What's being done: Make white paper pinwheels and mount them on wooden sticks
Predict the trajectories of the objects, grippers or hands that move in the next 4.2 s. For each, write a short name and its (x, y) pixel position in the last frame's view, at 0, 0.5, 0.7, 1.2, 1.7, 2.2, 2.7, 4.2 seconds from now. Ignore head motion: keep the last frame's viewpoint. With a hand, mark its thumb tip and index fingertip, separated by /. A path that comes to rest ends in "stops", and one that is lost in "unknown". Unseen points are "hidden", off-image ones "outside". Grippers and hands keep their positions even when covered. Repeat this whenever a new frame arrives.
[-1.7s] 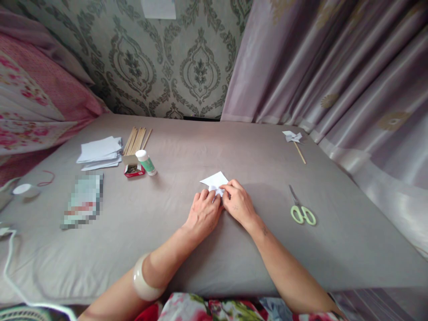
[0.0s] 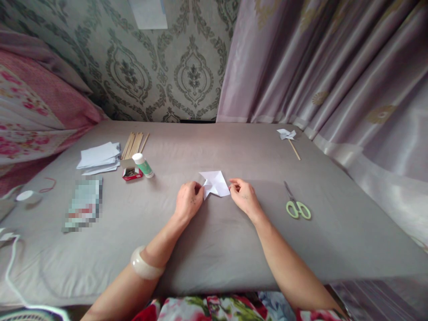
left hand: (202, 189)/(202, 192) (195, 178)/(193, 180) (194, 178)/(193, 180) (199, 182)/(201, 180) (209, 201)/(210, 203) (211, 204)/(210, 208) (212, 205)/(211, 208) (209, 205)/(213, 201)
right hand: (233, 187)/(228, 182) (228, 189)/(219, 178) (223, 189)/(216, 184) (218, 196)/(214, 198) (215, 200)/(214, 204) (216, 194)/(214, 193) stops

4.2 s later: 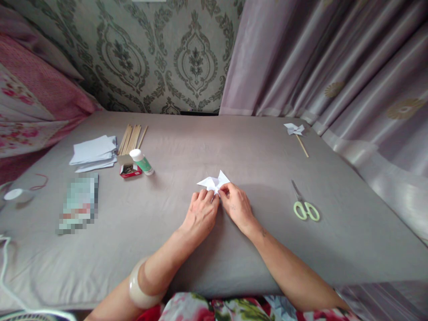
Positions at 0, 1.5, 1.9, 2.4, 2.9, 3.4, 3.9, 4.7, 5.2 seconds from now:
left hand: (213, 205)/(217, 201) (214, 205)/(218, 200) (214, 206)/(216, 205) (214, 205)/(217, 201) (215, 203)/(215, 205) (212, 196)/(210, 200) (208, 194)/(206, 200) (205, 190)/(204, 191) (194, 179)/(196, 180)
right hand: (221, 191)/(219, 191) (220, 192)/(216, 191) (222, 196)/(217, 198) (224, 192)/(216, 189) (221, 192)/(215, 193) (228, 190)/(219, 188) (222, 192)/(216, 193) (238, 183)/(230, 178) (233, 191)/(221, 180)

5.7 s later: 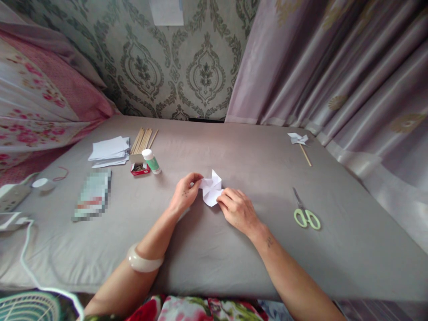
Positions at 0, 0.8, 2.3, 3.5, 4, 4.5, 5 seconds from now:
white folded paper pinwheel: (212, 189) (221, 188) (220, 188) (219, 186) stops
left hand: (200, 181)/(203, 179) (211, 199)/(217, 197) (217, 203)/(218, 204) (216, 203)/(220, 201) (215, 203)/(219, 201) stops
right hand: (220, 201)/(218, 204) (221, 202)/(219, 206) (224, 195)/(222, 194) (225, 193)/(222, 192) (224, 193)/(221, 192) (222, 193)/(218, 191) (222, 194)/(218, 194)

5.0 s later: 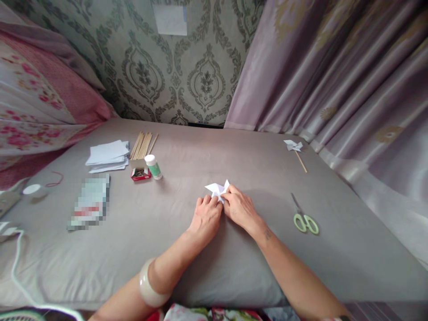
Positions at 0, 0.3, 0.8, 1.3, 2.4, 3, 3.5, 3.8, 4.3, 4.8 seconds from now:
left hand: (218, 210)/(220, 210) (215, 198)/(217, 202) (193, 180)/(198, 178) (194, 180)/(198, 179) (198, 183)/(202, 184) (194, 188)/(193, 190) (134, 177)/(138, 174) (133, 174)/(137, 170) (131, 177)/(140, 172) (133, 178)/(140, 176)
right hand: (224, 200)/(219, 200) (225, 197)/(220, 198) (234, 192)/(225, 190) (226, 197)/(220, 198) (232, 185)/(225, 187) (240, 192)/(239, 192) (239, 192)/(241, 195) (239, 193)/(241, 195) stops

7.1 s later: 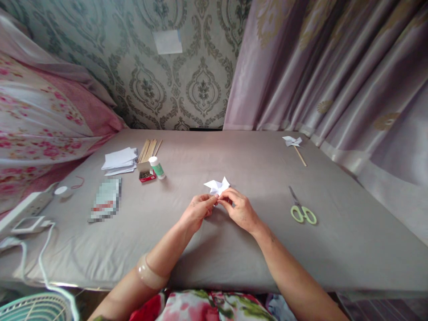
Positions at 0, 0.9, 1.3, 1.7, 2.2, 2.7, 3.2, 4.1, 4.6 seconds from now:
white folded paper pinwheel: (219, 187) (221, 191) (213, 182) (211, 177) (220, 178) stops
small metal thumbtack: (217, 199) (235, 184) (239, 183) (216, 184) (219, 188) stops
left hand: (222, 195)/(218, 203) (211, 184)/(214, 184) (205, 175)/(201, 174) (201, 173)/(200, 172) (211, 179)/(214, 180) (218, 184)/(218, 182) (219, 185)/(220, 184) stops
right hand: (219, 200)/(218, 202) (233, 184)/(235, 184) (239, 182)/(240, 182) (220, 185)/(219, 186) (222, 189)/(220, 187) (222, 189)/(221, 189) (224, 189)/(222, 189) stops

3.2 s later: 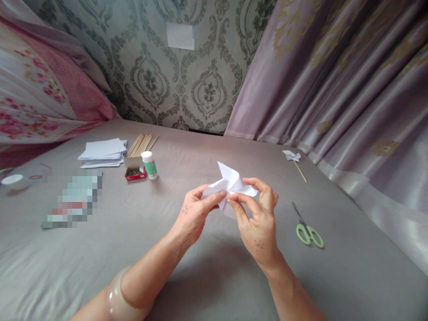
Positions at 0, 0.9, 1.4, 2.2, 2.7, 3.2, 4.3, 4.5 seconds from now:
right hand: (233, 199)/(230, 199) (234, 198)/(232, 198) (235, 198)/(232, 197) (233, 198)/(232, 198) (233, 197)/(232, 199) (230, 195)/(228, 197) (228, 196)/(233, 181) (228, 197)/(232, 185)

